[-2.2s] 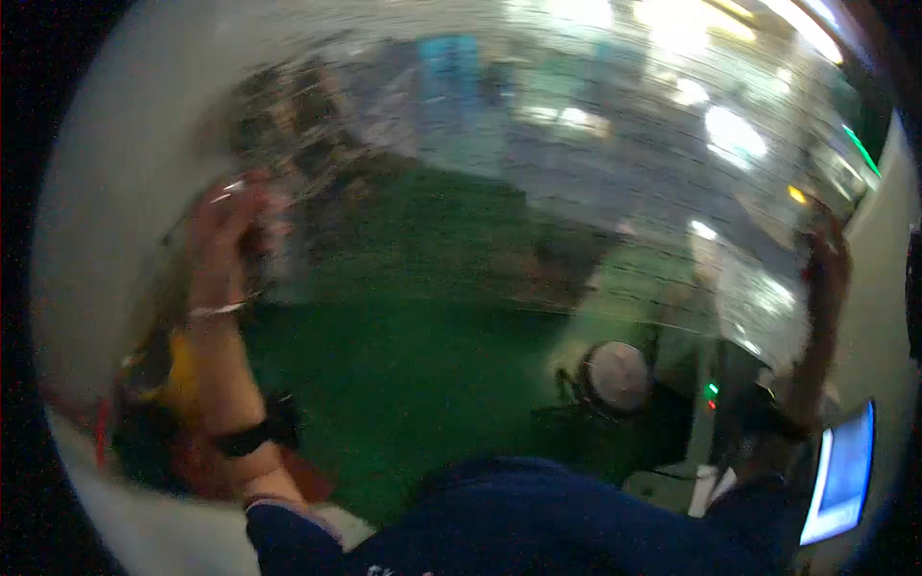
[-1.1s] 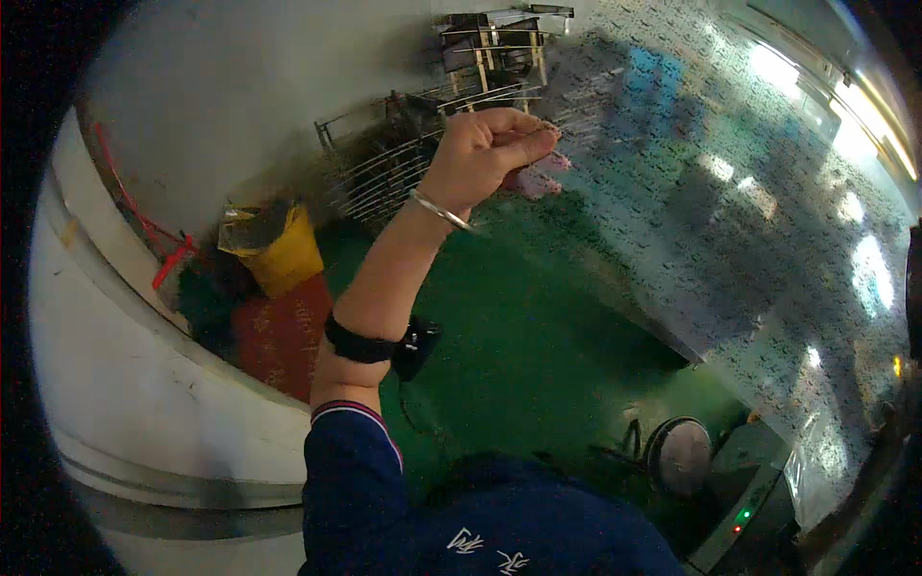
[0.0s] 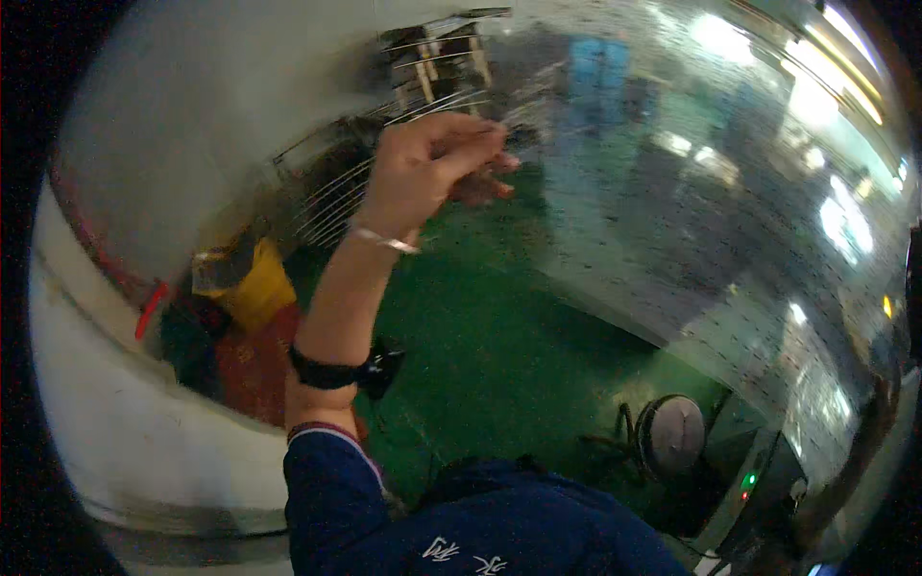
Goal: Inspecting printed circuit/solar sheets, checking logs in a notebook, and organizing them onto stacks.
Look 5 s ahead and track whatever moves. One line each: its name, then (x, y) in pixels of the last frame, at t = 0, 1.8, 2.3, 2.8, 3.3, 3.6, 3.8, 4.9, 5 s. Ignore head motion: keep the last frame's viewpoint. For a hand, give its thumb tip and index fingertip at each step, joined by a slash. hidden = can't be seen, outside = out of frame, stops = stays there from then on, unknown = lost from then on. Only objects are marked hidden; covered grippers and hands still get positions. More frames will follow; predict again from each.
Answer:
transparent printed film sheet: (699, 216) (687, 404) (729, 362) (774, 383) (811, 435) (819, 458) (834, 470) (825, 409) (823, 413)
left hand: (499, 154)/(503, 152) (563, 336)/(570, 333) (641, 323)/(643, 326) (705, 329)/(707, 336) (747, 352)/(750, 362) (778, 373)/(779, 381) (814, 381)/(813, 387) (823, 376)/(833, 386) (828, 381)/(831, 390)
right hand: (880, 376)/(887, 359) (690, 400)/(689, 400) (734, 358)/(733, 363) (793, 360)/(791, 365) (833, 396)/(829, 402) (844, 422)/(841, 428) (859, 433)/(855, 439) (855, 394)/(848, 407) (852, 399)/(842, 415)

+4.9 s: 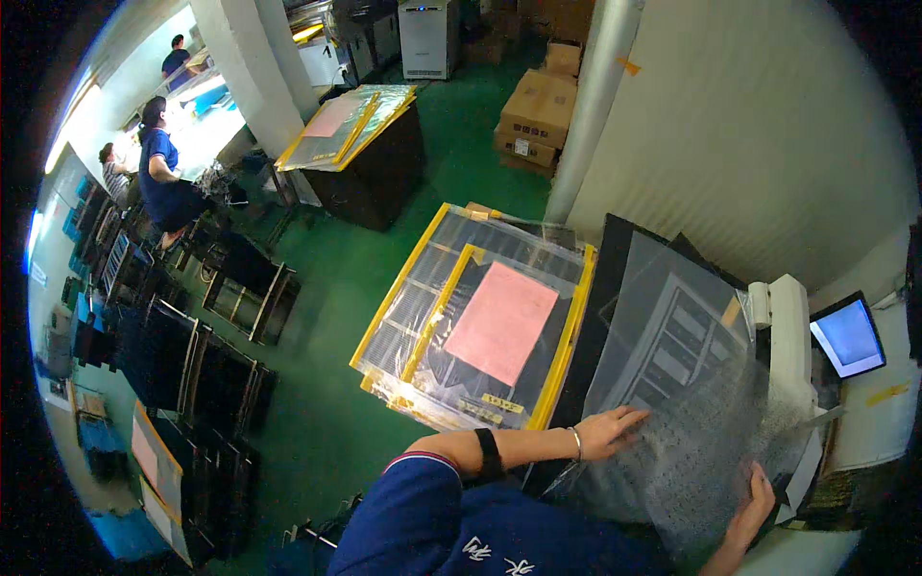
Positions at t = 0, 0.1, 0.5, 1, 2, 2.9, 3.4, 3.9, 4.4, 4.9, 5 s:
transparent printed film sheet: (699, 454) (699, 454) (666, 427) (669, 408) (668, 395) stops
large yellow-edged sleeve with dark grid film: (473, 310) (473, 310) (473, 310) (473, 310) (473, 310) (473, 310) (473, 310) (473, 310) (473, 310) (479, 330) (480, 330)
left hand: (627, 446)/(646, 409) (640, 432)/(647, 409) (632, 373)/(627, 377) (590, 387)/(589, 384) (412, 315)/(416, 315) (445, 339)/(450, 336) (578, 345)/(603, 336) (551, 405)/(581, 392) (447, 338)/(467, 333) (385, 311)/(385, 310) (383, 304)/(387, 298)
right hand: (762, 470)/(756, 461) (765, 476)/(755, 469) (679, 518)/(681, 512) (655, 512)/(659, 507) (582, 491)/(596, 486) (560, 361)/(588, 344) (589, 419)/(618, 408) (609, 415)/(619, 402) (566, 399)/(578, 392) (459, 429)/(468, 434) (460, 419)/(468, 425)

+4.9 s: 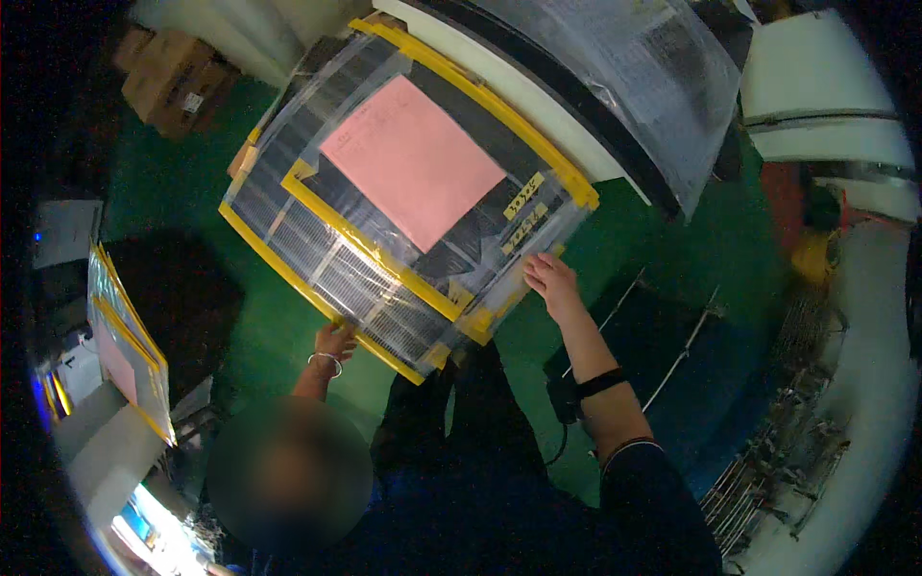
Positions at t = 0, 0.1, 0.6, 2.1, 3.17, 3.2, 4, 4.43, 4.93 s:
yellow-edged sleeve with dotted film: hidden hidden hidden hidden (431, 216) (435, 216) (459, 274) (500, 297) (645, 524)
white paper sheet: hidden hidden hidden hidden (482, 223) (487, 223) (493, 252) (533, 308) (681, 532)
small yellow-edged sleeve with pink paper: (412, 164) (412, 164) (409, 168) (389, 223) (382, 152) (388, 152) (373, 192) (357, 179) (429, 162)
large yellow-edged sleeve with dark grid film: (401, 202) (399, 201) (399, 198) (405, 200) (420, 139) (427, 139) (389, 161) (375, 142) (429, 104)
left hand: (351, 326)/(348, 324) (341, 326)/(333, 319) (416, 287)/(418, 293) (360, 316)/(370, 319) (295, 215)/(315, 205) (299, 215)/(319, 206) (330, 271)/(336, 272) (321, 229)/(333, 235) (471, 350)/(475, 358)
right hand: (538, 264)/(541, 254) (525, 260)/(530, 251) (497, 267)/(502, 258) (507, 337)/(517, 333) (474, 313)/(476, 310) (474, 313)/(477, 310) (510, 270)/(510, 270) (578, 381)/(576, 372) outside

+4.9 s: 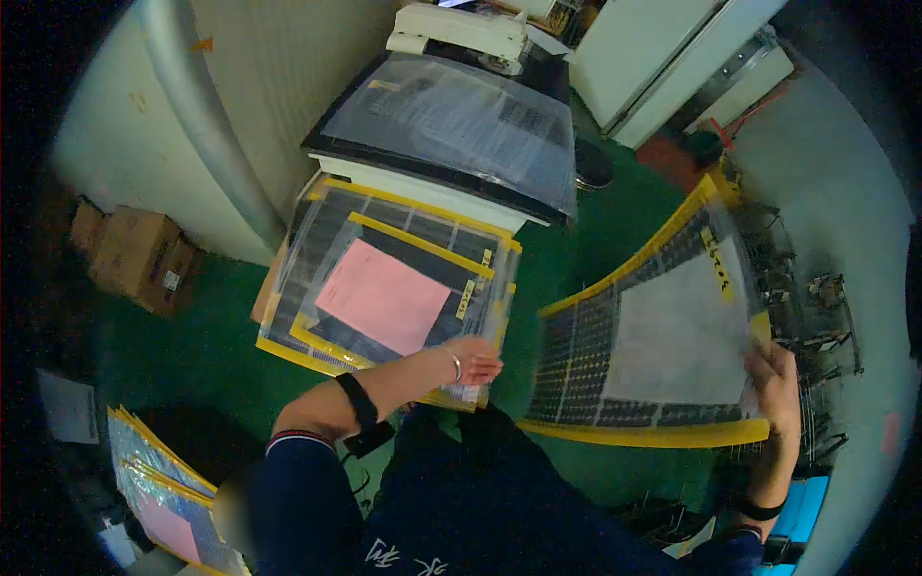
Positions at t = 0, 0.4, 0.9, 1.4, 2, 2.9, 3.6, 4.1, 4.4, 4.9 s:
yellow-edged sleeve with dotted film: (655, 346) (665, 278) (394, 278) (336, 332) (335, 325) (348, 305) (352, 311) (347, 319) (347, 303) (347, 303)
white paper sheet: (680, 331) (710, 254) (442, 289) (375, 344) (383, 341) (403, 323) (404, 326) (391, 324) stops
left hand: (491, 344)/(496, 354) (512, 390)/(514, 416) (417, 363)/(424, 366) (360, 437)/(362, 437) (402, 361)/(403, 361) (382, 338)/(387, 340) (389, 373)/(393, 375) (406, 326)/(405, 325) (488, 209)/(494, 227) (469, 152)/(476, 151)
right hand: (756, 351)/(752, 346) (830, 276)/(824, 266) (521, 344)/(514, 339) (559, 191)/(569, 192) (531, 184)/(550, 180) (392, 147)/(382, 135) (397, 146)/(383, 138) (518, 175)/(512, 173) (505, 223)/(498, 213) (551, 203)/(553, 189)

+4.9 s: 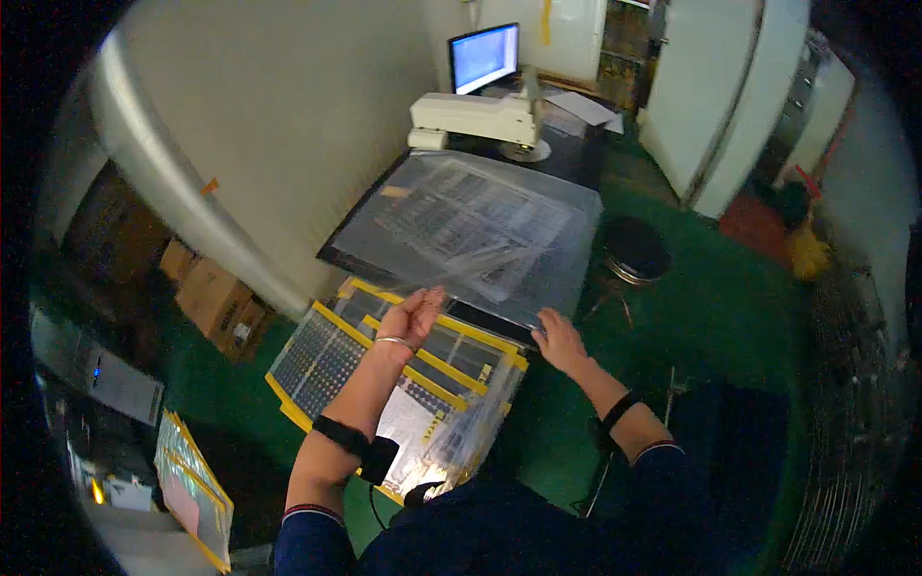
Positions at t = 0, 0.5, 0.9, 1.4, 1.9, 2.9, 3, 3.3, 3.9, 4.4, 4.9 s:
transparent printed film sheet: (483, 242) (452, 249) (440, 245) (450, 253) (472, 259) (419, 335) (423, 337) (379, 390) (481, 506) (510, 552) (470, 573)
white paper sheet: (403, 432) (403, 432) (403, 432) (403, 432) (403, 432) (403, 432) (403, 432) (403, 432) (403, 432) (403, 432) (367, 435)
left hand: (416, 292)/(426, 289) (467, 293)/(471, 292) (451, 295)/(460, 295) (454, 305)/(452, 314) (502, 341)/(498, 340) (393, 360)/(402, 367) (378, 356)/(388, 362) (319, 371)/(329, 367) (419, 487)/(407, 463) (384, 494)/(382, 493) (356, 486)/(347, 486)
right hand: (535, 333)/(541, 315) (538, 294)/(540, 278) (528, 309)/(529, 284) (540, 290)/(545, 278) (517, 371)/(516, 367) (518, 361)/(525, 337) (521, 373)/(528, 346) (543, 496)/(561, 458) outside/(611, 575) outside outside

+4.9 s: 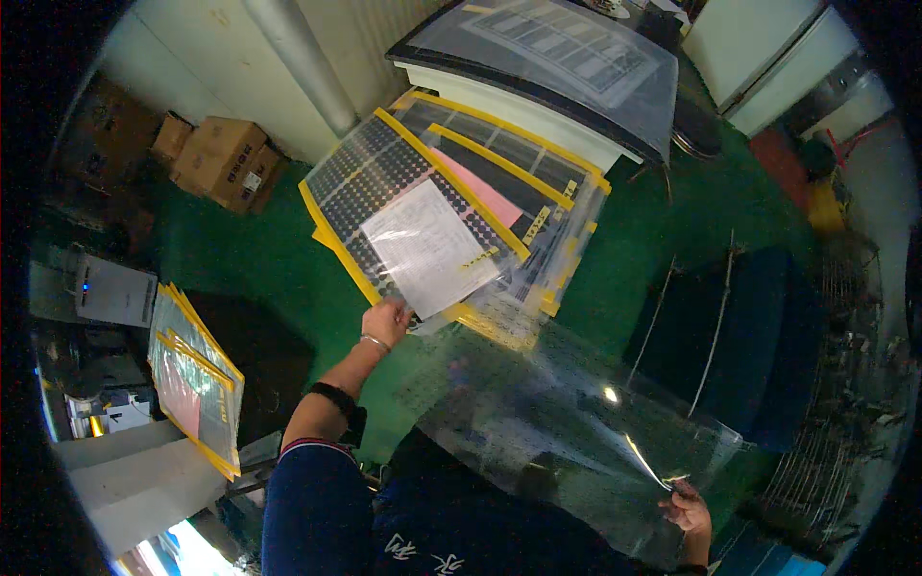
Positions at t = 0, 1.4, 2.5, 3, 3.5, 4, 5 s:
transparent printed film sheet: (555, 425) (494, 334) (393, 230) (393, 230) (393, 230) (393, 230) (393, 262)
yellow-edged sleeve with dotted film: (411, 223) (403, 222) (372, 239) (370, 242) (370, 230) (386, 219) (364, 270)
white paper sheet: (428, 249) (427, 252) (427, 252) (433, 263) (539, 369) (505, 316) (368, 280)
left hand: (411, 316)/(398, 318) (418, 347)/(415, 343) (468, 301)/(465, 294) (465, 315)/(466, 310) (442, 316)/(437, 314) (437, 315)/(431, 317) (390, 360)/(390, 351)
right hand: (679, 495)/(677, 479) (602, 416)/(599, 403) (473, 287)/(470, 276) (500, 287)/(500, 276) (615, 373)/(612, 366) (567, 323)/(569, 313) (476, 291)/(472, 301)

